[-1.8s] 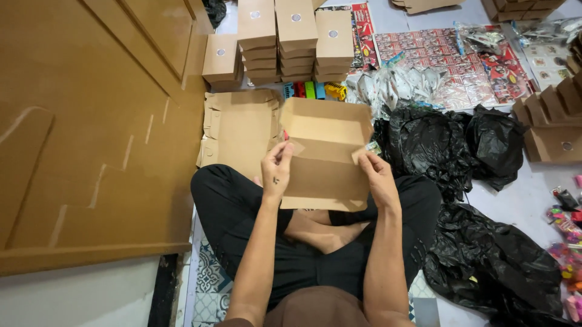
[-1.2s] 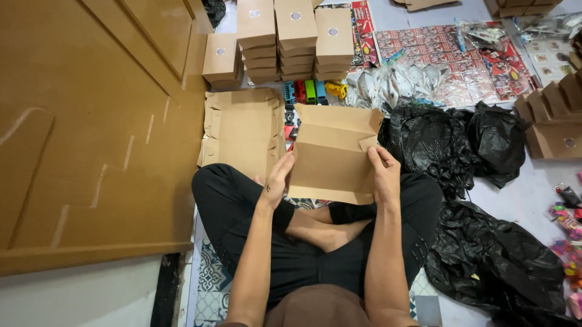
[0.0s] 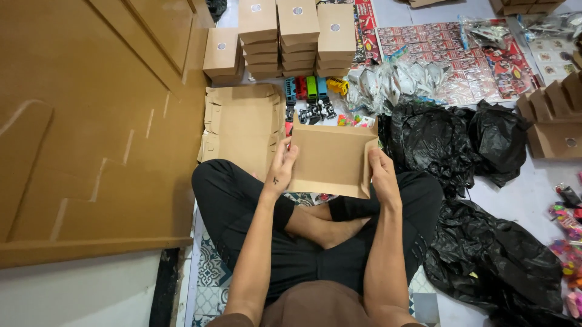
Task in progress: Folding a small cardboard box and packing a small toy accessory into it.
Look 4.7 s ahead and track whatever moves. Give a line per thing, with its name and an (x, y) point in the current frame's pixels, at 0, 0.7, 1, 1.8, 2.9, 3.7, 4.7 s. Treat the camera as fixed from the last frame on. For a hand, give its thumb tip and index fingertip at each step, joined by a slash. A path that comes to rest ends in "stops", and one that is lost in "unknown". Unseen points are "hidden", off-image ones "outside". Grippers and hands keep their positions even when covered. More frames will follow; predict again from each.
brown cardboard folding box: (332, 159) (343, 145) (344, 123) (352, 111) (310, 113) (312, 194) (313, 174)
left hand: (293, 148)/(296, 141) (280, 147)/(299, 139) (300, 141)/(285, 117) (322, 156)/(299, 128) (300, 140)/(286, 125) (287, 139)/(288, 110) (346, 137)/(342, 136)
right hand: (373, 149)/(360, 157) (394, 146)/(384, 149) (372, 146)/(382, 138) (363, 148)/(375, 136) (345, 156)/(343, 153) (356, 150)/(358, 133) (363, 150)/(365, 138)

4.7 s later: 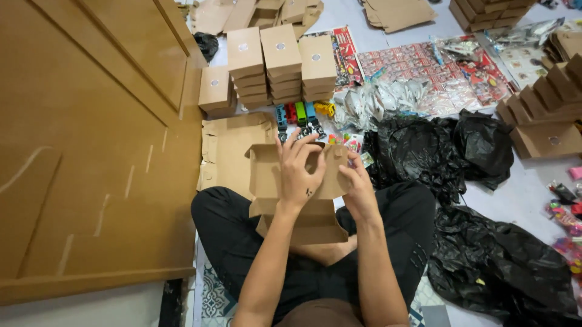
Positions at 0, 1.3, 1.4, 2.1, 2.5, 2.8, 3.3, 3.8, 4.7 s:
brown cardboard folding box: (298, 193) (295, 197) (294, 197) (306, 195) (305, 176) (298, 174) (297, 172) (297, 167) (288, 177)
left hand: (324, 155)/(320, 154) (336, 163)/(330, 162) (336, 163)/(328, 159) (330, 166)/(330, 164) (329, 167)/(327, 167) (329, 169)/(327, 165) (321, 168)/(318, 164) (315, 166)/(314, 164) (318, 163)/(320, 163)
right hand: (344, 165)/(344, 153) (344, 160)/(346, 158) (344, 161)/(346, 159) (338, 163)/(341, 158) (332, 163)/(337, 159) (335, 163)/(340, 161) (323, 168)/(326, 164) stops

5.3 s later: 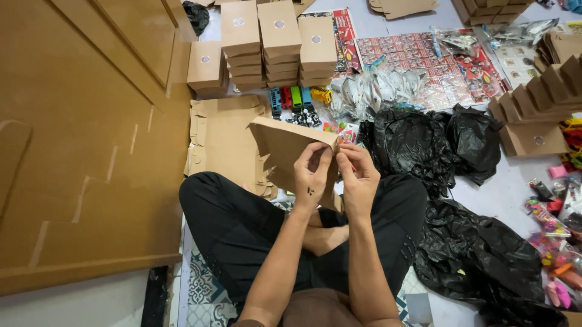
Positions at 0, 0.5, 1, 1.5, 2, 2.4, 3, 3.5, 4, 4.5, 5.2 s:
brown cardboard folding box: (293, 158) (295, 149) (295, 153) (284, 135) (254, 217) (268, 211) (278, 204) (287, 206) (298, 206) (301, 197) (303, 199)
left hand: (330, 150)/(332, 149) (332, 150)/(334, 148) (330, 151)/(331, 147) (341, 149)/(342, 143) (300, 165)/(301, 159) (299, 160)/(299, 154) (305, 158)/(301, 153) (320, 157)/(319, 155) (332, 161)/(332, 158) (337, 159)/(332, 158) (339, 157)/(333, 160)
right hand: (337, 155)/(338, 151) (338, 154)/(340, 150) (337, 156)/(339, 150) (345, 157)/(346, 148) (306, 168)/(307, 160) (304, 166)/(306, 159) (309, 163)/(310, 158) (325, 161)/(327, 152) (334, 157)/(336, 147) (338, 157)/(339, 149) (339, 157)/(340, 148)

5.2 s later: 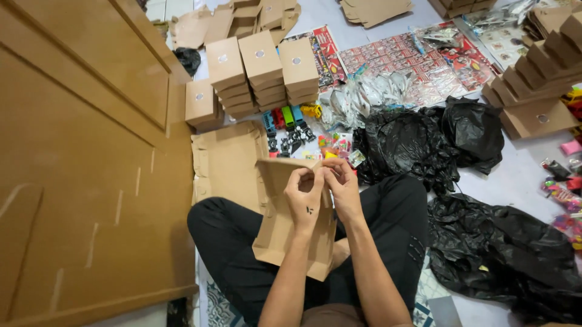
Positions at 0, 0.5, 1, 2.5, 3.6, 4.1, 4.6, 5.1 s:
brown cardboard folding box: (293, 216) (293, 213) (289, 215) (320, 202) (322, 210) (323, 208) stops
left hand: (322, 171)/(316, 174) (310, 165)/(310, 177) (303, 166)/(302, 180) (295, 182)/(283, 161) (297, 170)/(297, 163) (303, 167)/(302, 167) stops
right hand: (324, 171)/(323, 162) (313, 186)/(314, 159) (310, 197)/(307, 164) (298, 173)/(297, 151) (308, 168)/(314, 165) (311, 169)/(315, 164) stops

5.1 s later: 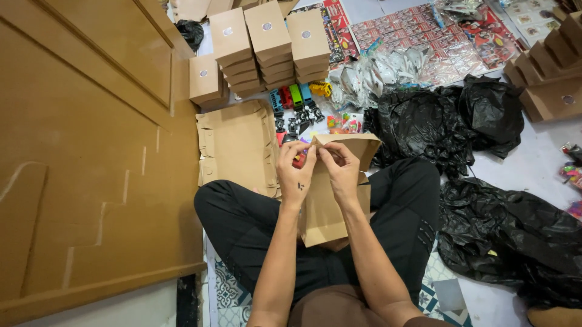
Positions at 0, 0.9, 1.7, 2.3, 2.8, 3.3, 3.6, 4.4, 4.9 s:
brown cardboard folding box: (336, 189) (337, 189) (337, 187) (330, 189) (330, 188) (330, 188) (330, 190) (283, 133) (292, 125)
left hand: (314, 148)/(311, 148) (312, 150)/(313, 150) (315, 154)/(317, 150) (314, 154)/(304, 136) (319, 164)/(315, 137) (320, 174)/(313, 143) (313, 173)/(307, 147) (232, 141)/(233, 138) (236, 139)/(238, 143)
right hand: (321, 151)/(323, 146) (317, 152)/(319, 146) (318, 152)/(322, 149) (316, 150)/(314, 150) (313, 149)/(315, 154) (309, 156)/(310, 155) (302, 158)/(304, 158) (348, 151)/(362, 131) (339, 151)/(339, 140)

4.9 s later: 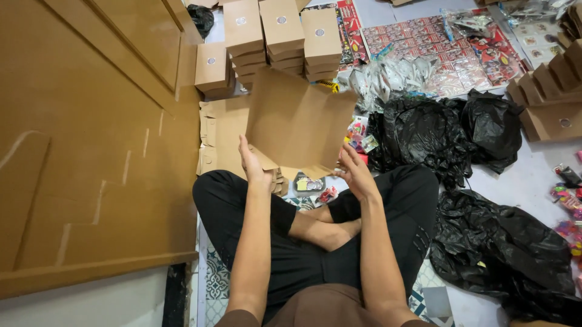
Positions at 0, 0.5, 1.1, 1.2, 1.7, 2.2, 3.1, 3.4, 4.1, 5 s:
brown cardboard folding box: (298, 123) (312, 124) (296, 136) (298, 132) (312, 146) (300, 143) (296, 140) (292, 140) (299, 132) (303, 130)
left hand: (241, 133)/(243, 136) (270, 140)/(256, 136) (271, 135)/(248, 117) (274, 133)/(250, 115) (318, 157)/(309, 148) (329, 171)/(325, 169) (309, 162)/(304, 162) (308, 158)/(306, 159) (303, 163)/(291, 167) (305, 165)/(298, 159)
right hand: (343, 152)/(343, 141) (330, 157)/(337, 141) (344, 153)/(346, 140) (335, 159)/(340, 144) (339, 161)/(340, 160) (334, 157)/(333, 159) (326, 158)/(327, 157) (318, 161)/(322, 155) (321, 157)/(326, 155) (316, 167)/(323, 161)

